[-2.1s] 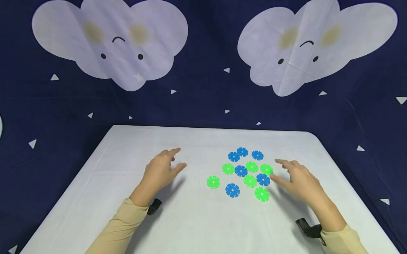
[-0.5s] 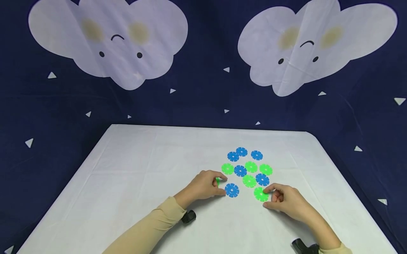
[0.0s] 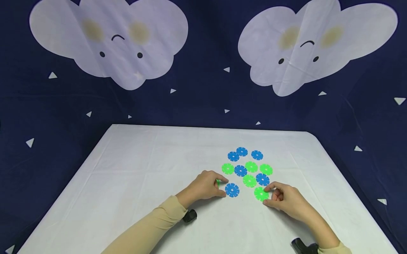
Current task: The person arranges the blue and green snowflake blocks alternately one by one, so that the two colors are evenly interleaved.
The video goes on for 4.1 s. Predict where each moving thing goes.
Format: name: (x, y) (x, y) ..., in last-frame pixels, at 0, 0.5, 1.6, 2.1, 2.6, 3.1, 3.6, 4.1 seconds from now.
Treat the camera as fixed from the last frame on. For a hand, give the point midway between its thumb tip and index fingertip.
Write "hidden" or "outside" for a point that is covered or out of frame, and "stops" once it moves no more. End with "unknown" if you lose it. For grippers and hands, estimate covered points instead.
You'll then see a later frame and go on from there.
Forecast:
blue snowflake block: (232, 190) (232, 190) (232, 190) (232, 189) (231, 190) (223, 185) (169, 156) (133, 149)
left hand: (228, 190) (230, 192) (233, 191) (233, 191) (234, 194) (226, 187) (172, 157) (136, 150)

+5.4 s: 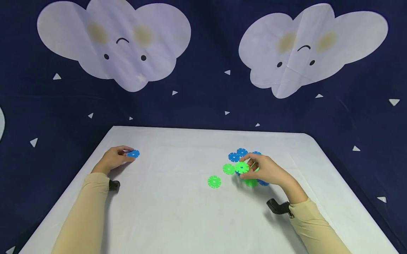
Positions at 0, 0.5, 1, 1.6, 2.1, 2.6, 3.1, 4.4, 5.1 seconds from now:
blue snowflake block: (133, 154) (133, 154) (133, 154) (133, 154) (134, 154) (139, 154) (141, 152) (143, 152) (146, 149)
green snowflake block: (242, 167) (210, 154) (187, 146) (163, 151) (159, 152) (159, 152) (156, 152) stops
left hand: (133, 154) (133, 155) (133, 154) (134, 155) (135, 155) (140, 155) (143, 154) (144, 153) (144, 149)
right hand: (241, 171) (208, 157) (185, 148) (161, 154) (158, 155) (157, 154) (156, 154) (156, 152) (162, 147)

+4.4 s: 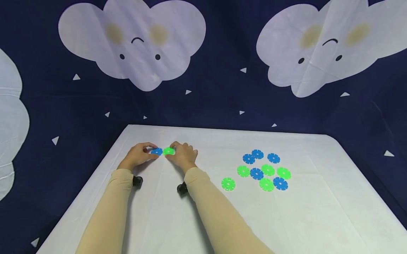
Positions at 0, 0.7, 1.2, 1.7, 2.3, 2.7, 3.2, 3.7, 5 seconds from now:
left hand: (158, 152) (158, 148) (168, 149) (171, 152) stops
right hand: (169, 152) (175, 147) (206, 141) (233, 147) (248, 157) (249, 159) (247, 158) stops

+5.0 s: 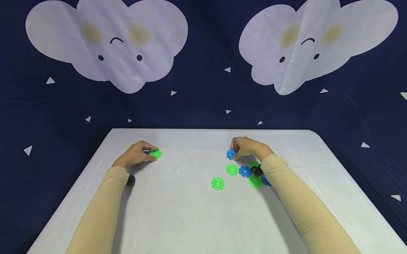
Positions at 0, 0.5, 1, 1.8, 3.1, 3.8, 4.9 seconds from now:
blue snowflake block: (231, 155) (231, 155) (230, 156) (207, 146) (170, 153) stops
right hand: (234, 155) (232, 157) (232, 158) (208, 147) (170, 154) stops

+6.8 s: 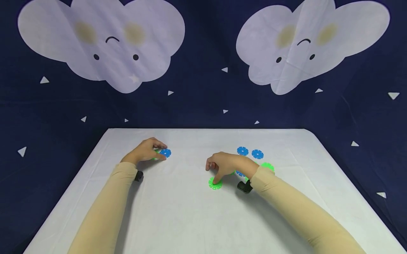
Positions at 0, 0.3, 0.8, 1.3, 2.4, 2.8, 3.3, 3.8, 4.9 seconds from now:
green snowflake block: (215, 183) (215, 183) (215, 183) (214, 183) (209, 179) (200, 164) (189, 154) (183, 150) (178, 152)
right hand: (211, 178) (216, 184) (216, 185) (215, 185) (210, 182) (200, 167) (188, 157) (183, 151) (177, 153)

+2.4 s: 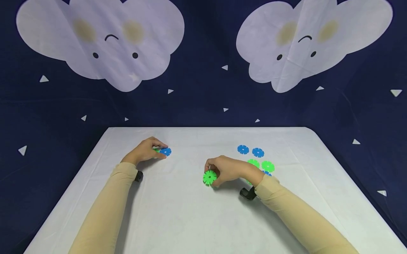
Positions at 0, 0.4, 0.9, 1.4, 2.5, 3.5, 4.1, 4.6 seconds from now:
green snowflake block: (210, 178) (200, 163) (190, 153) (184, 148) (178, 151) stops
right hand: (211, 181) (200, 165) (189, 155) (183, 150) (177, 152) (175, 151) (179, 149) (193, 143)

